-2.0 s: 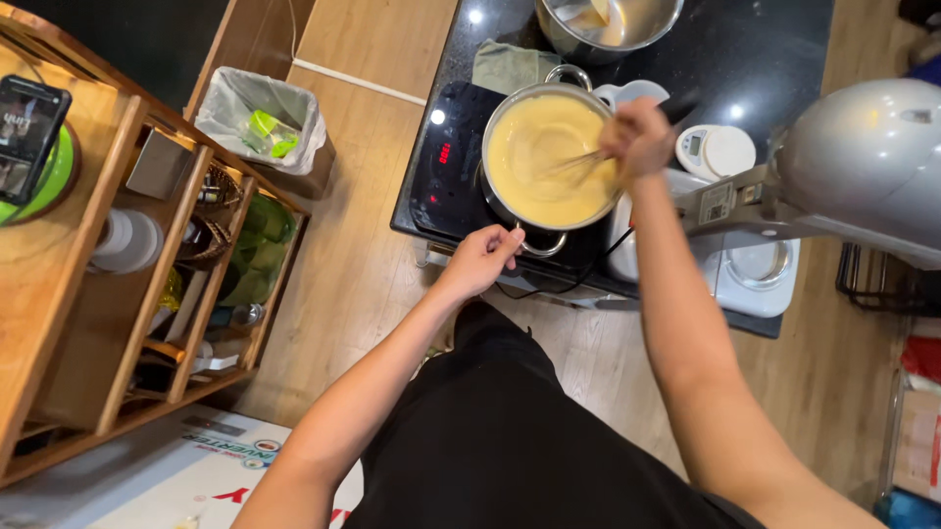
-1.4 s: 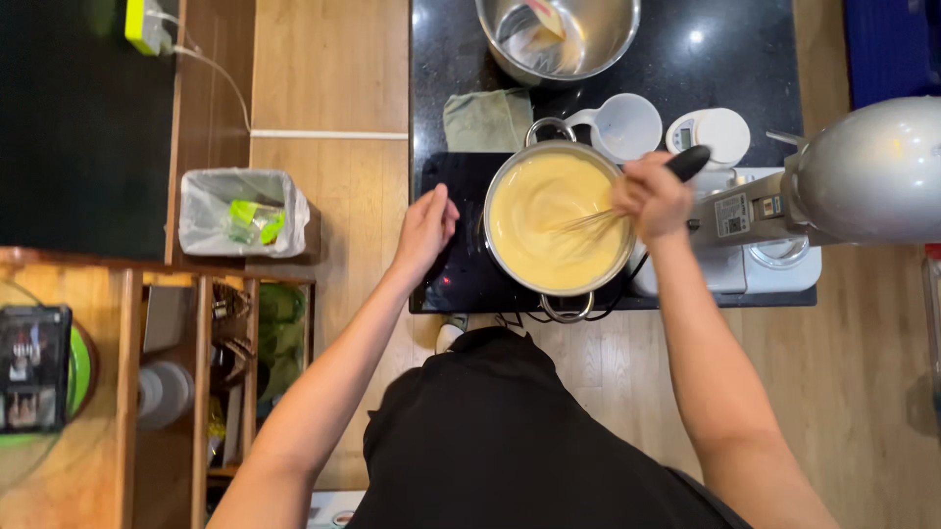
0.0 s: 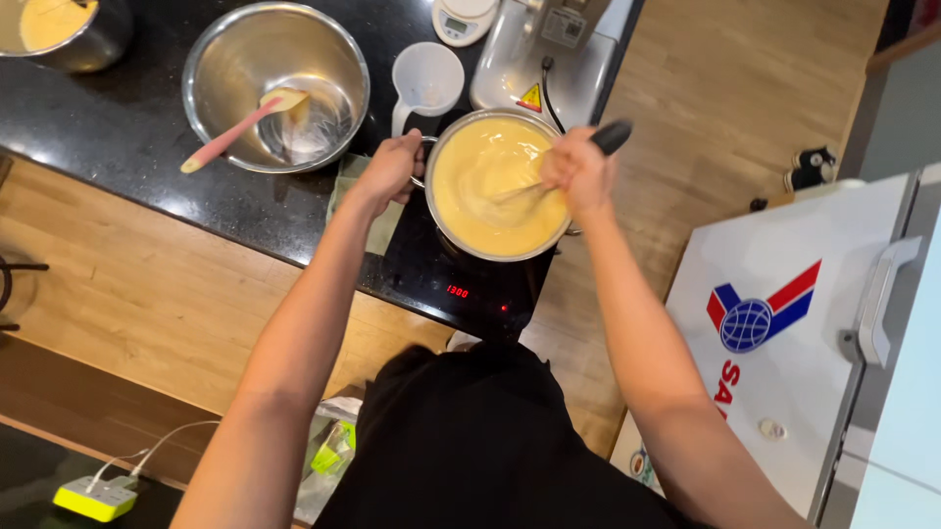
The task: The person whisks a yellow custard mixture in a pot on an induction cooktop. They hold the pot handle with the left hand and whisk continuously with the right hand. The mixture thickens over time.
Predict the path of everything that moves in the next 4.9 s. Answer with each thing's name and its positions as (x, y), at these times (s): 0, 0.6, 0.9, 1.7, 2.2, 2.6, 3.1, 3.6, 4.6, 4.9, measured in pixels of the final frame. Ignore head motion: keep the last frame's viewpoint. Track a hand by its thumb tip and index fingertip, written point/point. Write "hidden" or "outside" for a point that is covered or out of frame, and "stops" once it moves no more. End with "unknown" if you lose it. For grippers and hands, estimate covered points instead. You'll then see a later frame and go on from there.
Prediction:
wire whisk with black handle: (557, 176) (549, 186) (564, 199) (568, 204) (537, 195) (581, 191) (562, 195) (540, 185) (583, 187) (583, 178)
right hand: (555, 143)/(573, 162) (568, 149)/(578, 167) (591, 166)/(594, 198) (586, 163)/(592, 185) (551, 166)/(560, 195) (609, 156)/(614, 188) (580, 153)/(586, 177) (548, 156)/(561, 194) (606, 149)/(616, 183) (608, 150)/(610, 187)

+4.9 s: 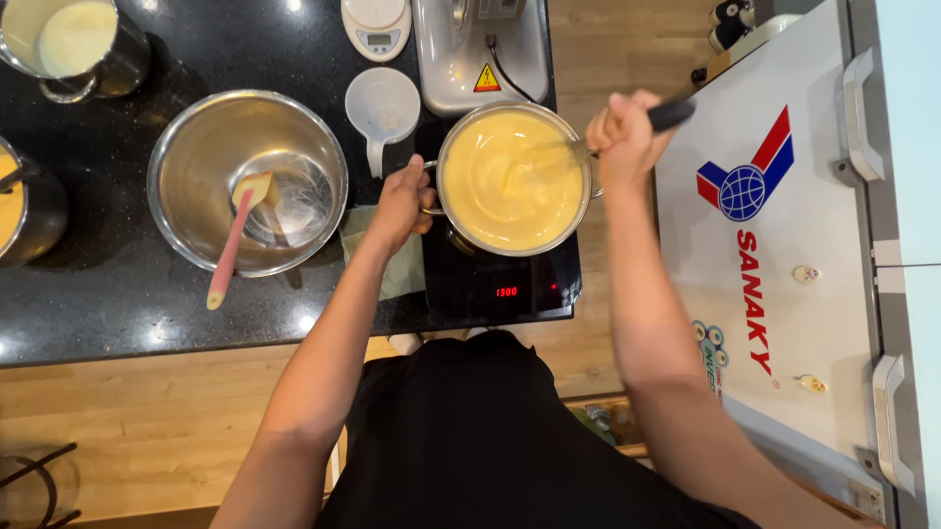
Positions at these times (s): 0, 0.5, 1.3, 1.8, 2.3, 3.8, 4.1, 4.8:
wire whisk with black handle: (598, 138) (585, 165) (570, 165) (563, 163) (575, 150) (565, 149) (559, 157) (561, 141)
right hand: (613, 102)/(629, 136) (582, 123)/(606, 146) (565, 134)/(597, 156) (564, 136)/(584, 168) (584, 124)/(602, 140) (572, 127)/(583, 142) (567, 121)/(582, 144) (547, 112)/(584, 119)

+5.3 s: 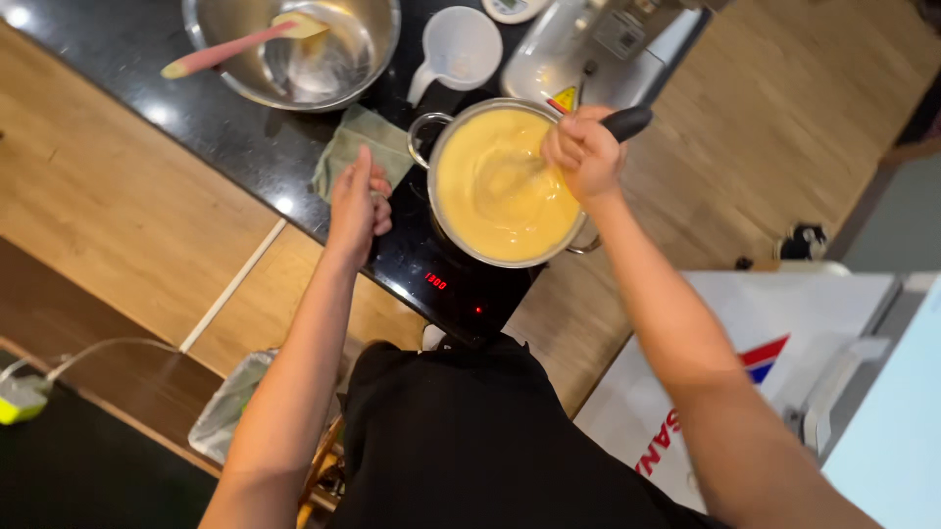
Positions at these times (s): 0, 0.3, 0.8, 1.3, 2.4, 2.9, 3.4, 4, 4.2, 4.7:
wire whisk with black handle: (563, 157) (554, 154) (538, 135) (530, 107) (510, 118) (508, 99) (502, 97) (508, 98) (522, 131) (509, 131)
left hand: (363, 145)/(379, 172) (368, 206)/(383, 228) (409, 273)/(430, 288) (478, 282)/(500, 293) (550, 250)/(576, 248) stops
right hand: (564, 123)/(589, 142) (548, 121)/(582, 138) (528, 105)/(564, 116) (520, 64)/(536, 83) (489, 105)/(507, 103) (477, 83)/(512, 75) (465, 87)/(497, 56) (466, 87)/(501, 60) (491, 127)/(498, 125) (491, 124)/(508, 119)

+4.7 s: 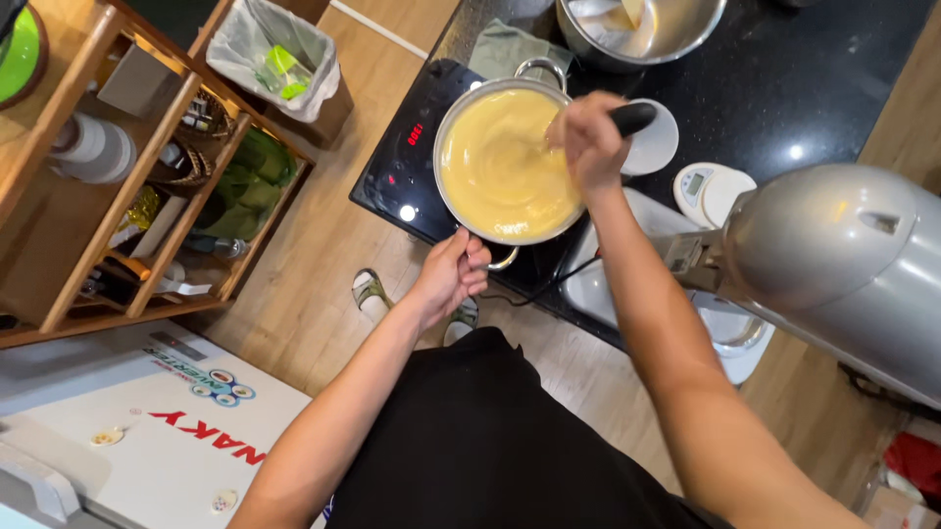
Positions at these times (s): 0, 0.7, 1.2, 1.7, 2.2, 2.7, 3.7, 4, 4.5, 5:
wire whisk with black handle: (570, 137) (608, 133) (585, 160) (576, 152) (598, 136) (612, 137) (577, 163) (583, 168) (578, 155) (608, 164)
left hand: (467, 230)/(470, 252) (402, 170)/(408, 151) (399, 154)/(418, 111) (387, 225)/(398, 193) (371, 235)/(380, 201) (388, 220)/(404, 200) (398, 223)/(412, 203) (401, 220)/(421, 201) (381, 169)/(403, 155) (403, 83)/(425, 92)
right hand: (573, 112)/(581, 133) (609, 86)/(631, 116) (577, 132)/(601, 157) (578, 123)/(591, 160) (616, 112)/(616, 126) (621, 91)/(644, 124) (575, 130)/(598, 151) (582, 127)/(581, 152) (591, 131)/(600, 165) (644, 130)/(639, 173)

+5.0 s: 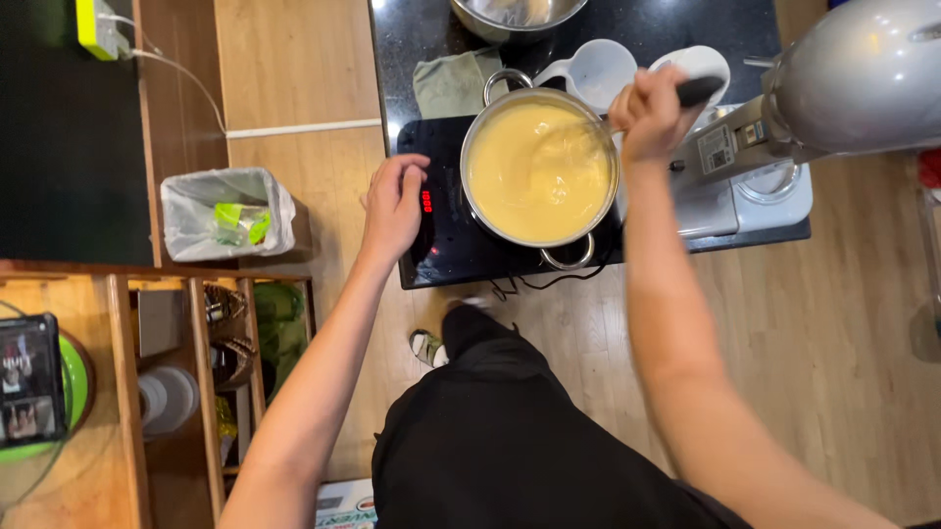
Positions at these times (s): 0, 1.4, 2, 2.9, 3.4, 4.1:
wire whisk with black handle: (625, 119) (609, 209) (598, 226) (579, 209) (573, 213) (567, 202)
left hand: (412, 169)/(429, 164) (538, 75)/(512, 89) (543, 82)/(514, 92) (541, 84)/(506, 80) (541, 84)/(507, 84) (542, 91)/(512, 93)
right hand: (640, 74)/(659, 111) (646, 186)/(637, 214) (641, 223)/(622, 251) (609, 221)/(580, 230) (617, 212)/(598, 236) (599, 207)/(580, 226)

